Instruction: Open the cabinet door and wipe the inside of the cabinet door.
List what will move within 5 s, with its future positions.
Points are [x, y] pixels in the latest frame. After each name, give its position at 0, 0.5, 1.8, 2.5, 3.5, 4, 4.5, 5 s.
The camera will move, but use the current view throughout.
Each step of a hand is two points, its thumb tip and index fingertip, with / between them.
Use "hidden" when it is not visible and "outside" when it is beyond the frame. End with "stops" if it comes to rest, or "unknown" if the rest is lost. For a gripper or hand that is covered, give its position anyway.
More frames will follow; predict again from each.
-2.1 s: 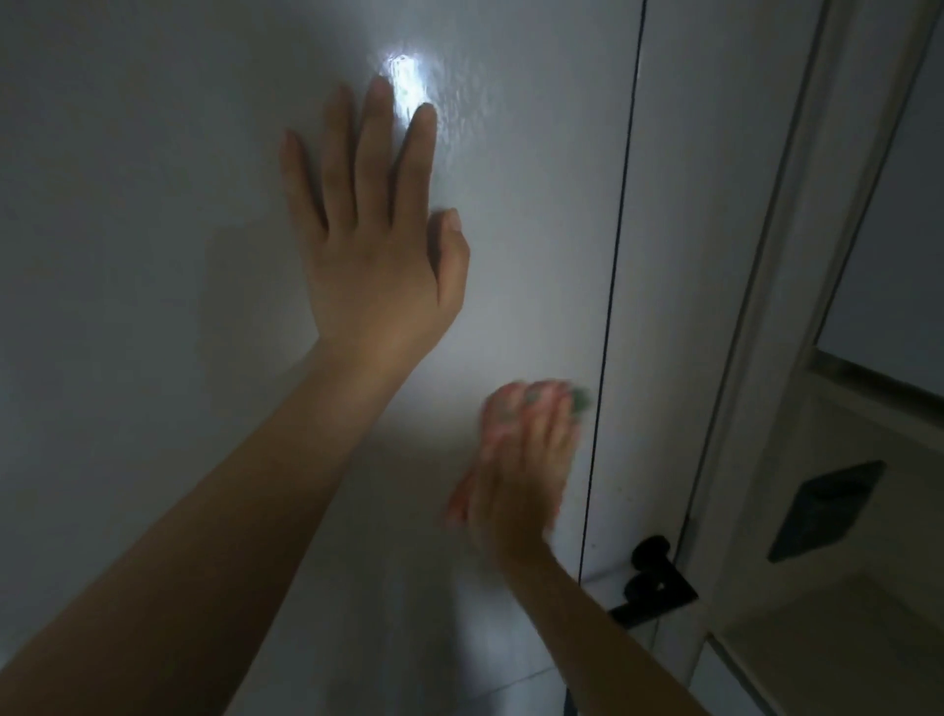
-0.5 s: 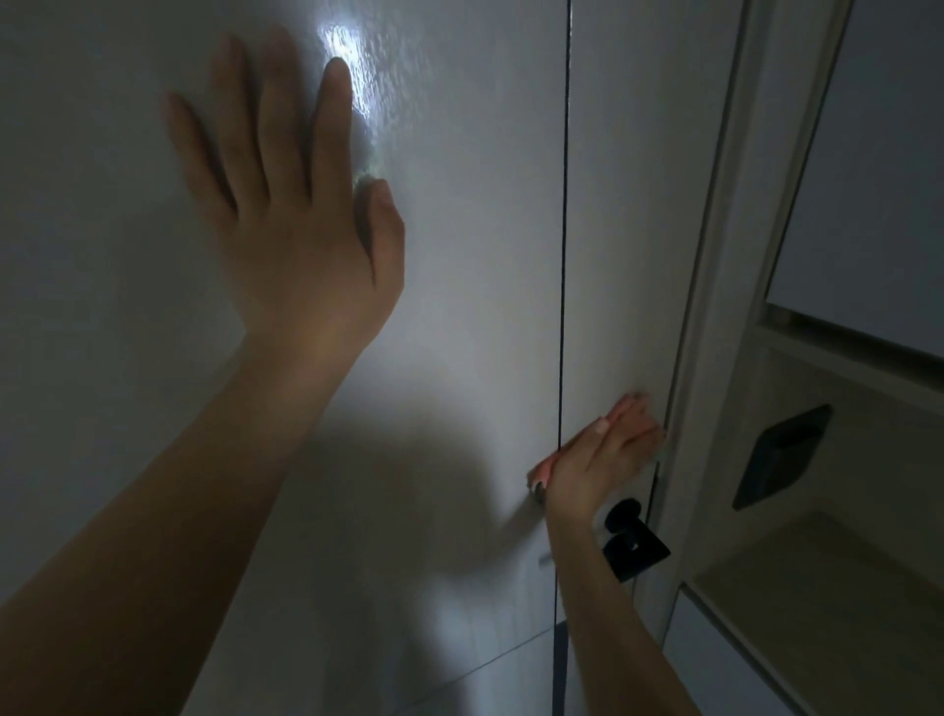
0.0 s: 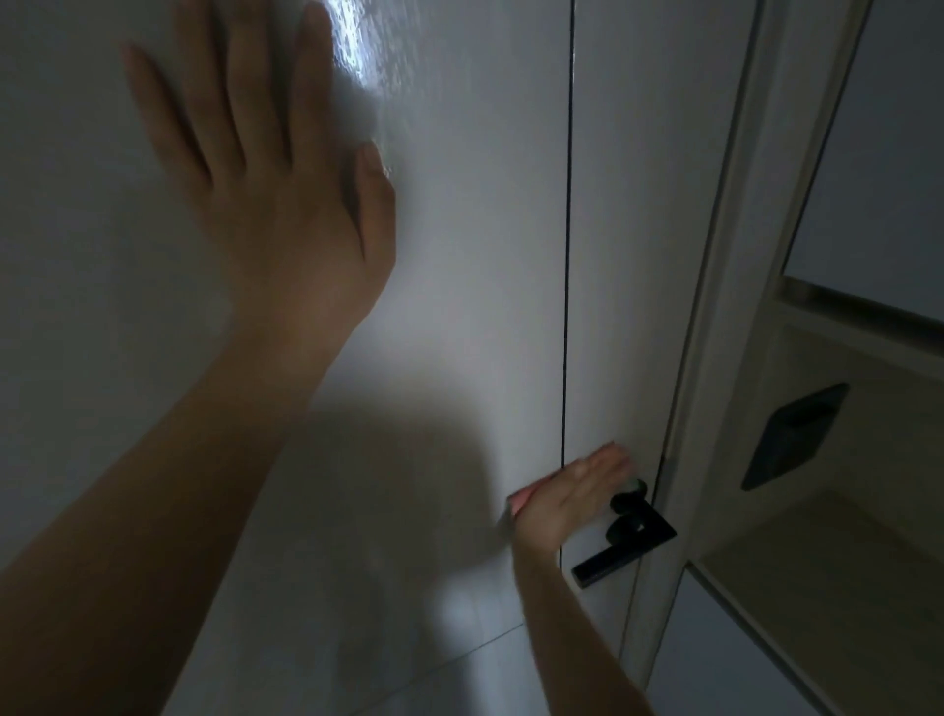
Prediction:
pink and green cleaning cloth: [572, 483] [578, 487] [466, 396] [295, 464] [218, 603] outside outside outside
left hand: [355, 133]/[297, 14] [350, 134]/[284, 10] [243, 234]/[199, 133] [74, 481]/[42, 407] outside outside outside outside
right hand: [584, 465]/[622, 452] [590, 469]/[625, 461] [410, 401]/[389, 374] [239, 507]/[173, 479] [165, 653]/[104, 619] outside outside outside

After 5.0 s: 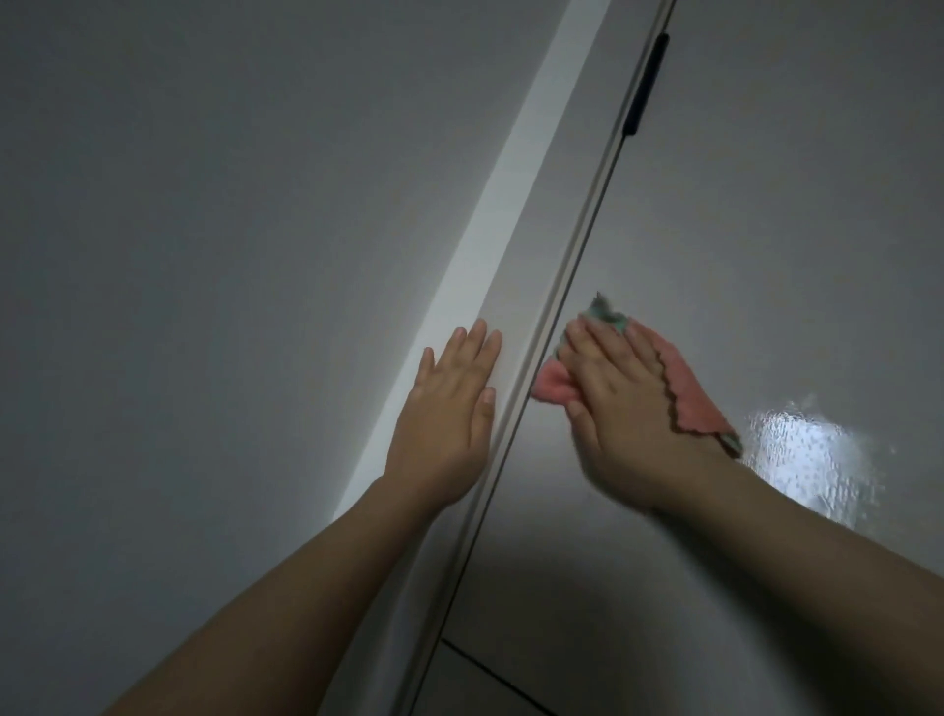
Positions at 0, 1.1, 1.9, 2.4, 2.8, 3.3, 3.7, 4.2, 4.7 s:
pink and green cleaning cloth: [631, 378] [593, 471] [917, 679] outside outside outside outside outside hidden
left hand: [490, 384]/[495, 328] [475, 388]/[481, 332] [662, 513]/[642, 432] [922, 496]/[879, 405] outside outside outside outside outside
right hand: [565, 399]/[559, 336] [533, 494]/[528, 417] outside/[775, 620] outside outside outside outside outside unknown

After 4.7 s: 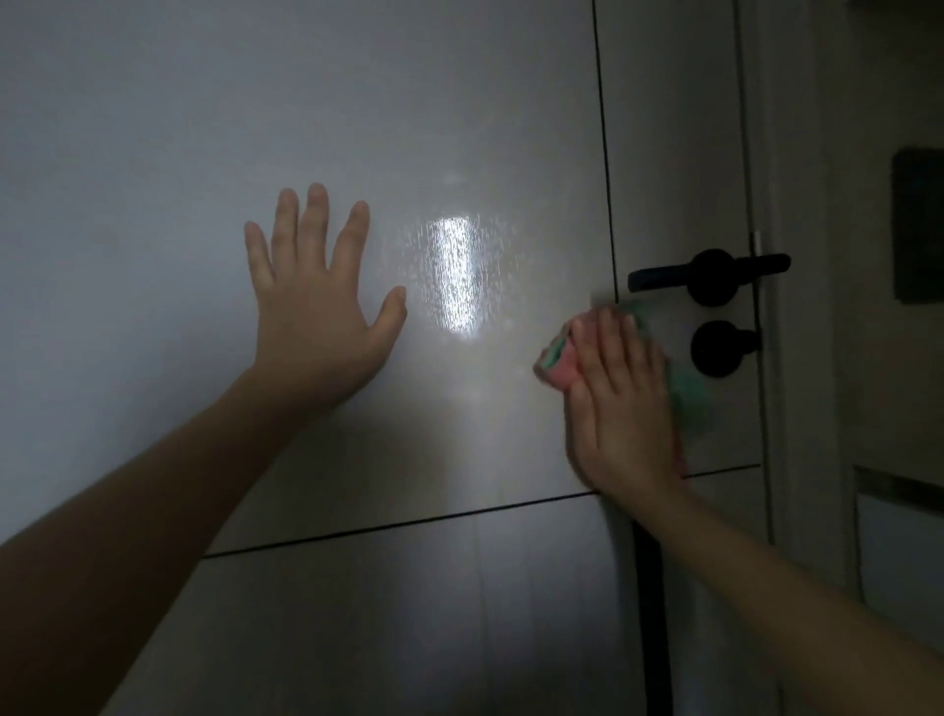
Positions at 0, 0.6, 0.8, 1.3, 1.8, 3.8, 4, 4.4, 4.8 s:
pink and green cleaning cloth: [619, 376] [437, 378] [369, 446] [177, 472] outside outside outside outside [25, 440]
left hand: [396, 286]/[354, 200] [217, 396]/[164, 328] [105, 468]/[45, 402] outside outside outside outside outside outside
right hand: [582, 375]/[591, 314] [365, 398]/[363, 330] [329, 481]/[290, 440] [138, 518]/[68, 501] outside outside outside outside outside

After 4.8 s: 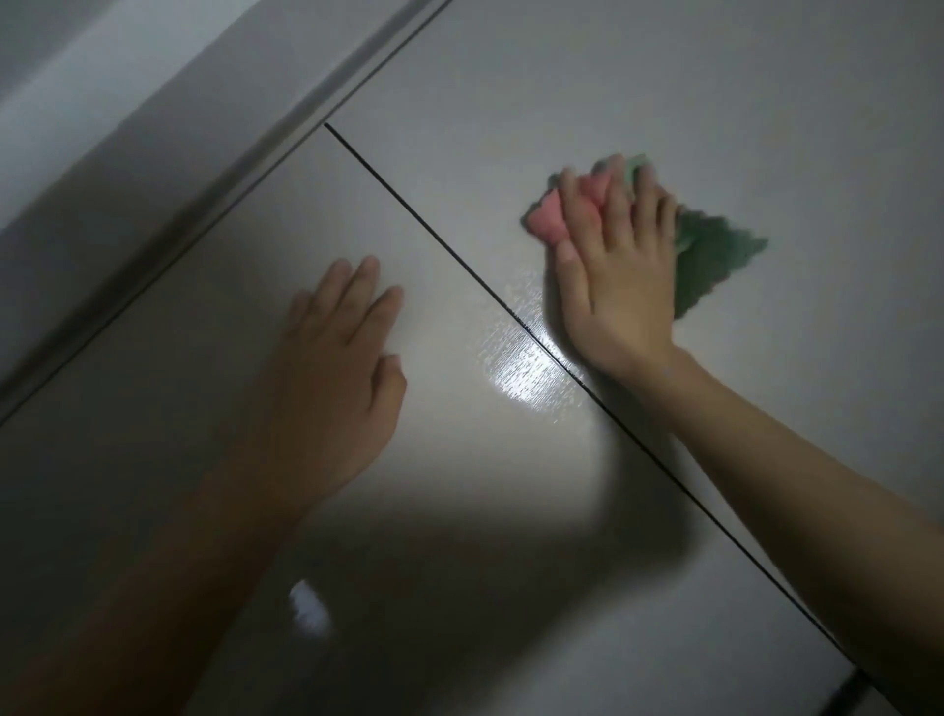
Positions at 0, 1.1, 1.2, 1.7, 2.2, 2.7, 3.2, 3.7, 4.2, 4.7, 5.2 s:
pink and green cleaning cloth: [631, 233] [770, 386] [688, 462] [818, 458] [847, 564] [735, 685] [736, 705] outside outside outside outside
left hand: [390, 354]/[389, 295] [559, 441]/[559, 363] [554, 445]/[553, 363] [597, 491]/[602, 409] [619, 530]/[619, 441] [679, 620]/[677, 522] [620, 697]/[616, 593] outside/[633, 640] outside/[653, 647] outside/[680, 648] outside/[737, 668]
right hand: [566, 235]/[573, 170] [725, 384]/[745, 327] [650, 479]/[657, 417] [779, 449]/[801, 399] [813, 553]/[843, 506] [711, 671]/[715, 611] [714, 680]/[759, 640] outside/[644, 688] outside outside outside

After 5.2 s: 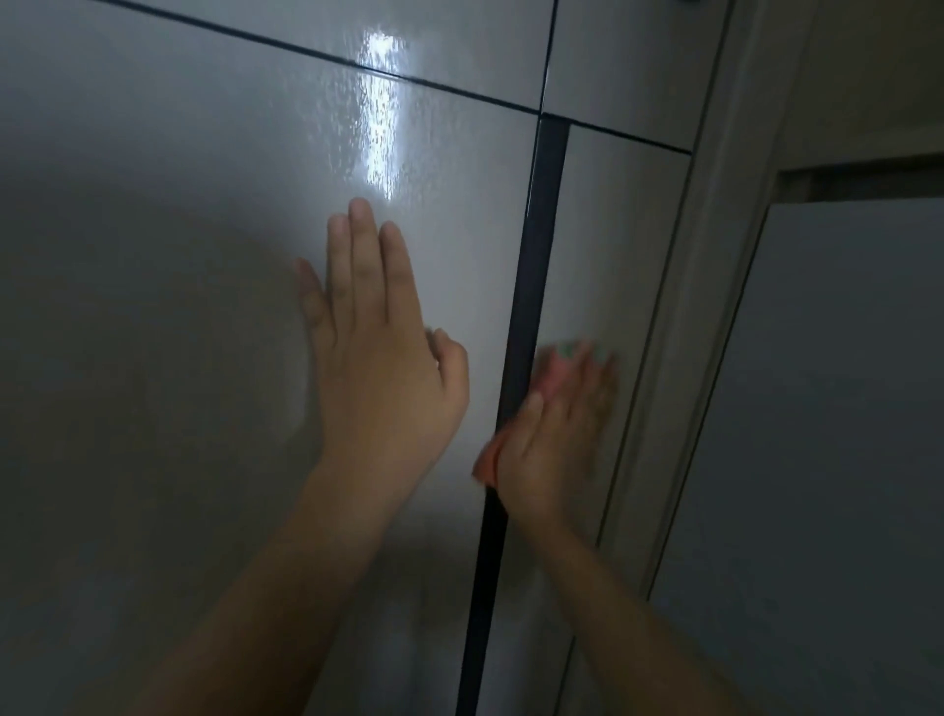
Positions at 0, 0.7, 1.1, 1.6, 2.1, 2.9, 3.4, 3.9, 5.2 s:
pink and green cleaning cloth: [546, 407] [584, 434] [539, 417] [429, 368] [233, 344] outside outside outside outside
left hand: [428, 325]/[376, 214] [410, 342]/[389, 252] [384, 390]/[361, 302] [183, 504]/[126, 407] outside outside outside outside outside
right hand: [543, 390]/[582, 348] [573, 417]/[615, 382] [512, 393]/[548, 348] [374, 358]/[390, 285] [198, 378]/[137, 317] outside outside outside outside

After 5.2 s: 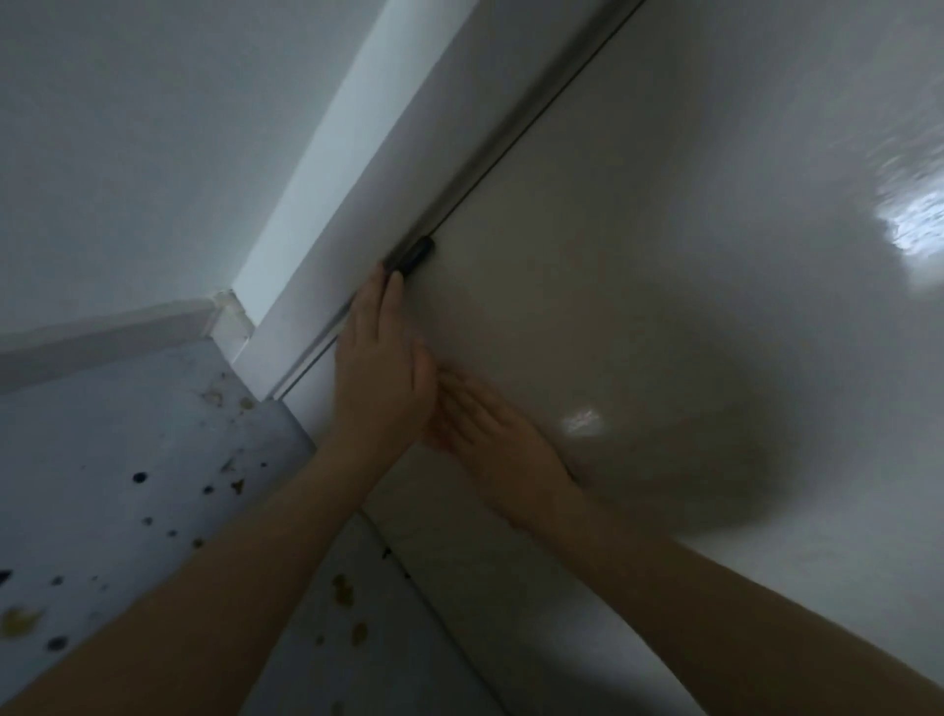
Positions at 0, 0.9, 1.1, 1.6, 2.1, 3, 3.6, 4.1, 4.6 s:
pink and green cleaning cloth: [479, 428] [440, 464] [432, 473] [380, 476] [381, 489] [376, 495] [392, 516] [419, 546] [605, 477]
left hand: [414, 340]/[390, 275] [340, 354]/[328, 303] [313, 353]/[300, 299] [317, 388]/[306, 321] [265, 399]/[314, 322] [277, 403]/[311, 319] [313, 412]/[312, 317] [323, 418]/[315, 326] [392, 439]/[381, 344]
right hand: [454, 446]/[419, 395] [421, 493]/[389, 456] [416, 500]/[379, 460] [351, 507]/[323, 469] [370, 519]/[329, 482] [362, 513]/[333, 476] [369, 540]/[341, 503] [399, 568]/[371, 531] [592, 491]/[576, 432]

